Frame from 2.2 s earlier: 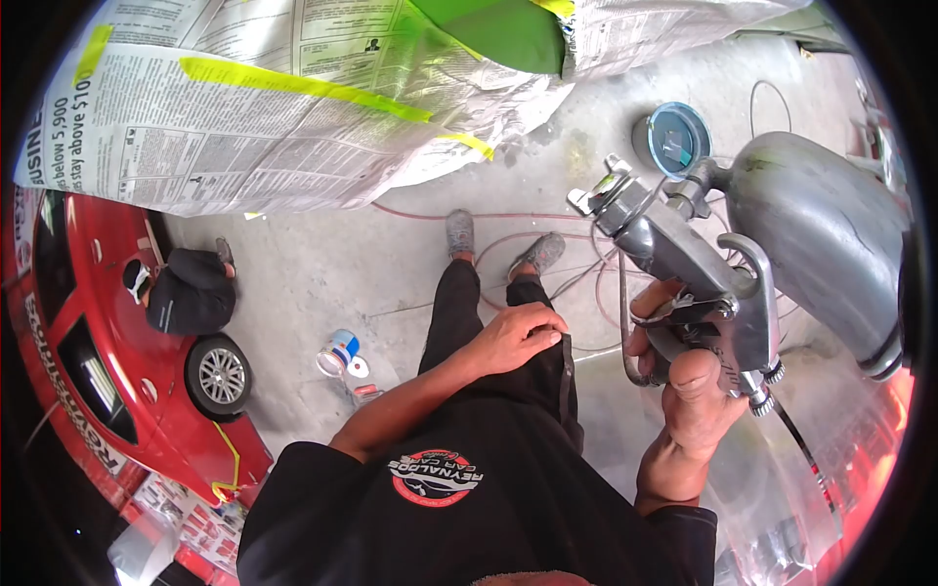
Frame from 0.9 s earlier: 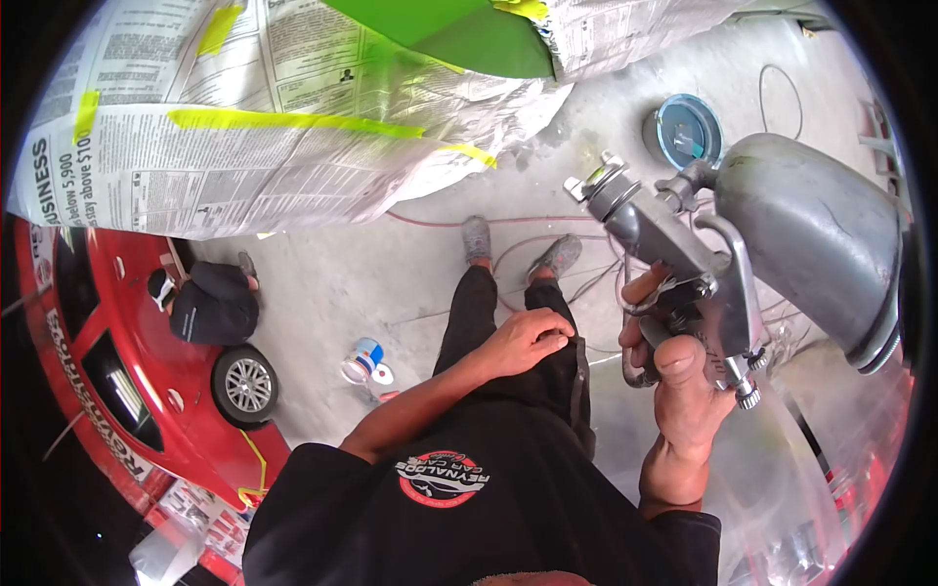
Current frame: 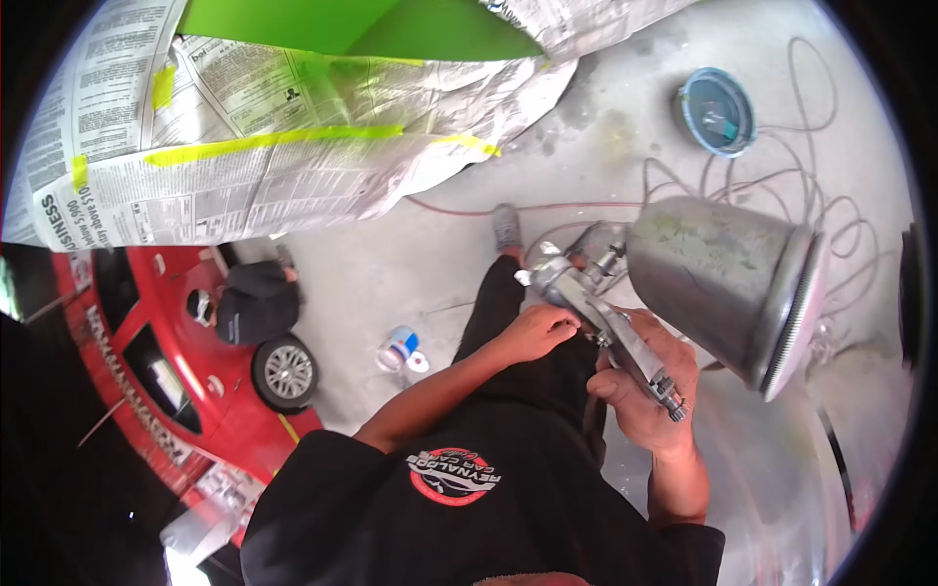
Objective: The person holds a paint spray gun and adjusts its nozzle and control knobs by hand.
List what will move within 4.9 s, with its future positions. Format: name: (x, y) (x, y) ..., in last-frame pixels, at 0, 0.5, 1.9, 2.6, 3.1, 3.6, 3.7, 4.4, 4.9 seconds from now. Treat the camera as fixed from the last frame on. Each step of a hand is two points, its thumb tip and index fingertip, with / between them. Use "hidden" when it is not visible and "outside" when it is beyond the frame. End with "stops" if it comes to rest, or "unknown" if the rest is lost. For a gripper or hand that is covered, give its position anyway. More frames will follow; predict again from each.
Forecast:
metal paint spray gun with cup: (667, 300) (638, 316) (547, 281) (401, 286) (347, 313) (369, 308) (381, 303) (376, 366) (516, 348)
left hand: (571, 330)/(572, 323) (543, 300)/(540, 312) (525, 323)/(550, 320) (468, 380)/(481, 371) (448, 391)/(465, 383) (445, 386)/(462, 378) (447, 386)/(464, 379) (453, 384)/(473, 377) (465, 365)/(487, 357)
right hand: (582, 388)/(600, 312) (593, 348)/(610, 315) (473, 337)/(515, 293) (325, 333)/(425, 270) (281, 339)/(386, 278) (306, 326)/(390, 280) (326, 311)/(383, 288) (293, 422)/(405, 314) (424, 357)/(477, 319)

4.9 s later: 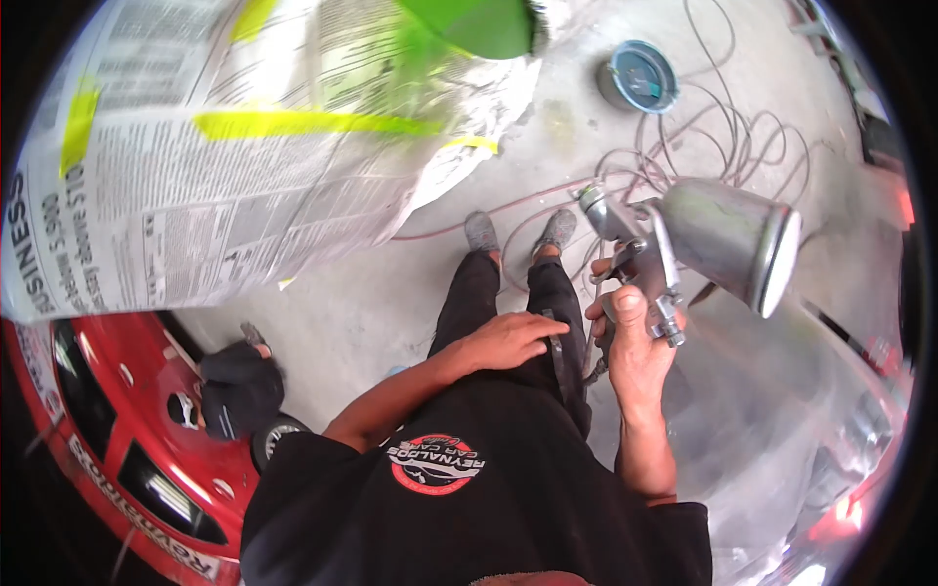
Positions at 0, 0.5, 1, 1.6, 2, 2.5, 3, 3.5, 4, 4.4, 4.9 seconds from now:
metal paint spray gun with cup: (677, 252) (713, 333) (764, 297) (767, 254) (790, 223) (795, 215) (848, 253) (845, 182) (849, 194) (842, 200) (814, 219)
left hand: (544, 346)/(562, 329) (524, 262)/(520, 266) (767, 277)/(762, 277) (895, 296)/(898, 290) (759, 225)/(761, 206) (650, 174)/(660, 193) (701, 163)/(700, 154) (867, 212)/(873, 170) (871, 220)/(877, 183) (870, 225)/(874, 194) (853, 259)/(857, 210)
right hand: (621, 286)/(611, 260) (676, 358)/(694, 329) (747, 326)/(752, 306) (750, 295)/(753, 270) (769, 279)/(759, 246) (766, 281)/(756, 237) (828, 257)/(827, 255) (821, 225)/(818, 219) (825, 238)/(822, 219) (816, 248)/(812, 226) (773, 269)/(766, 244)

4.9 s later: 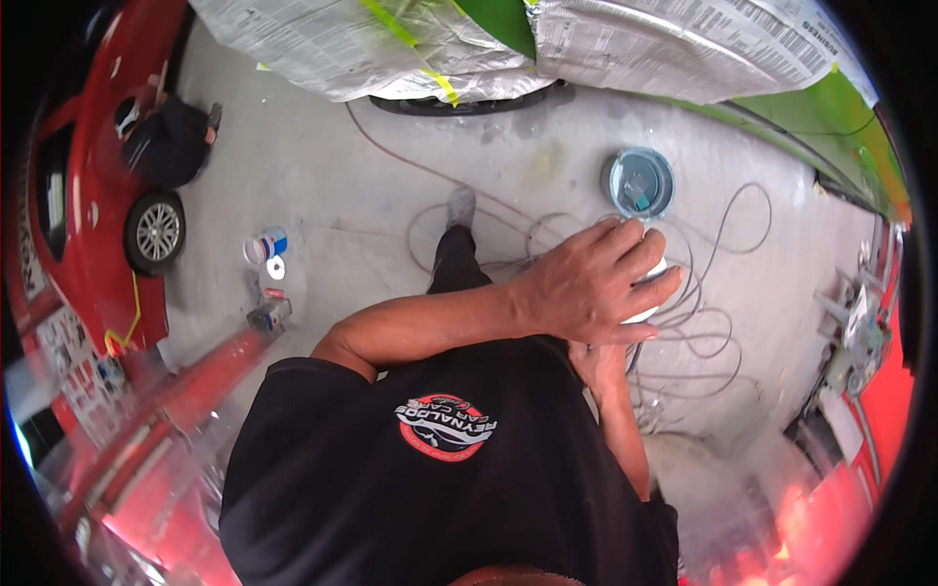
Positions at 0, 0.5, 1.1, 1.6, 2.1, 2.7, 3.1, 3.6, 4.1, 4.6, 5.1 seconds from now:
metal paint spray gun with cup: (633, 293) (564, 216) (585, 198) (559, 190) (527, 168) (486, 126) (487, 125) (487, 127) (507, 140) (506, 97) (504, 95)
left hand: (644, 337)/(674, 279) (472, 271)/(481, 252) (515, 269)/(518, 267) (494, 257)/(498, 252) (453, 238)/(468, 229) (430, 204)/(438, 196) (426, 196)/(437, 190) (424, 193)/(446, 191) (429, 209)/(452, 200) (426, 219)/(451, 207) (426, 224)/(449, 208)
right hand: (569, 326)/(580, 302) (472, 227)/(508, 216) (497, 206)/(525, 197) (468, 186)/(508, 179) (427, 152)/(476, 161) (385, 143)/(428, 128) (385, 135)/(429, 126) (385, 140)/(429, 126) (406, 131)/(457, 139) (445, 104)/(495, 127) (447, 102)/(492, 125)

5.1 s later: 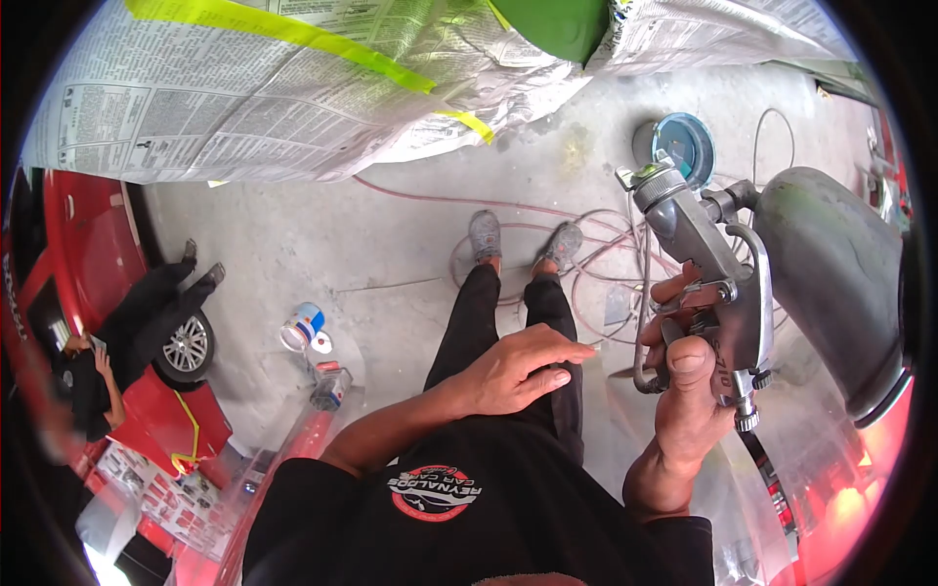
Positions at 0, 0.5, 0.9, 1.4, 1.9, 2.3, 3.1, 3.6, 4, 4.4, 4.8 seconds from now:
metal paint spray gun with cup: (740, 281) (749, 285) (745, 294) (761, 302) (753, 286) (750, 283) (754, 282) (748, 293) (755, 303) (765, 315) (752, 335)
left hand: (567, 378)/(591, 352) (566, 372)/(589, 348) (566, 368)/(584, 348) (564, 370)/(582, 351) (555, 371)/(577, 347) (550, 370)/(571, 344) (546, 368)/(568, 345) stops
right hand: (691, 349)/(687, 289) (689, 348)/(691, 291) (661, 373)/(683, 298) (677, 354)/(690, 298) (669, 336)/(694, 274) (670, 349)/(688, 281) (659, 336)/(686, 282) (655, 364)/(679, 298) (686, 379)/(689, 289) (692, 369)/(711, 283) (670, 433)/(689, 321)

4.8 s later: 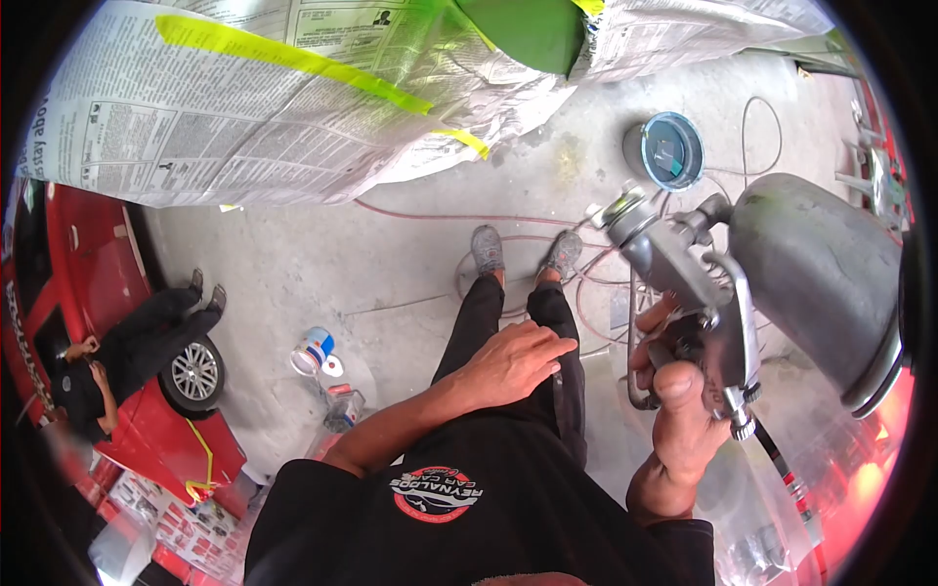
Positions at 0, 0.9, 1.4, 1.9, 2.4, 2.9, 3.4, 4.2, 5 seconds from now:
metal paint spray gun with cup: (733, 293) (762, 304) (733, 309) (786, 302) (785, 324) (802, 331) (786, 348) (734, 371) (829, 428)
right hand: (667, 382)/(678, 293) (709, 358)/(702, 293) (687, 410)/(678, 307) (739, 381)/(727, 281) (741, 426)/(720, 311) (760, 425)/(738, 307) (741, 465)/(723, 330) (685, 393)/(708, 360) (824, 412)/(823, 413)

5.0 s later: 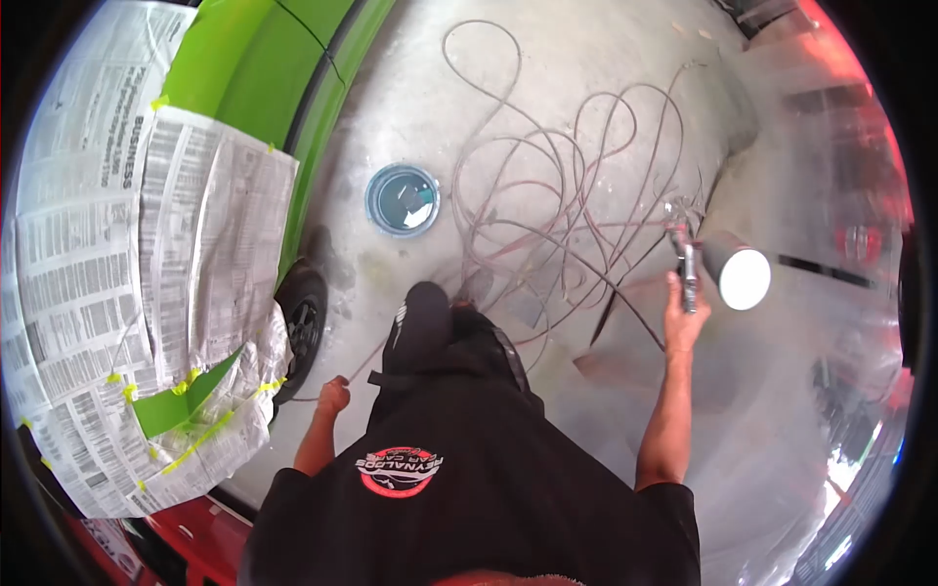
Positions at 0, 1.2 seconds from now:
metal paint spray gun with cup: (714, 271) outside
left hand: (343, 385)/(346, 379) (492, 23)/(487, 26)
right hand: (672, 273)/(686, 264) outside

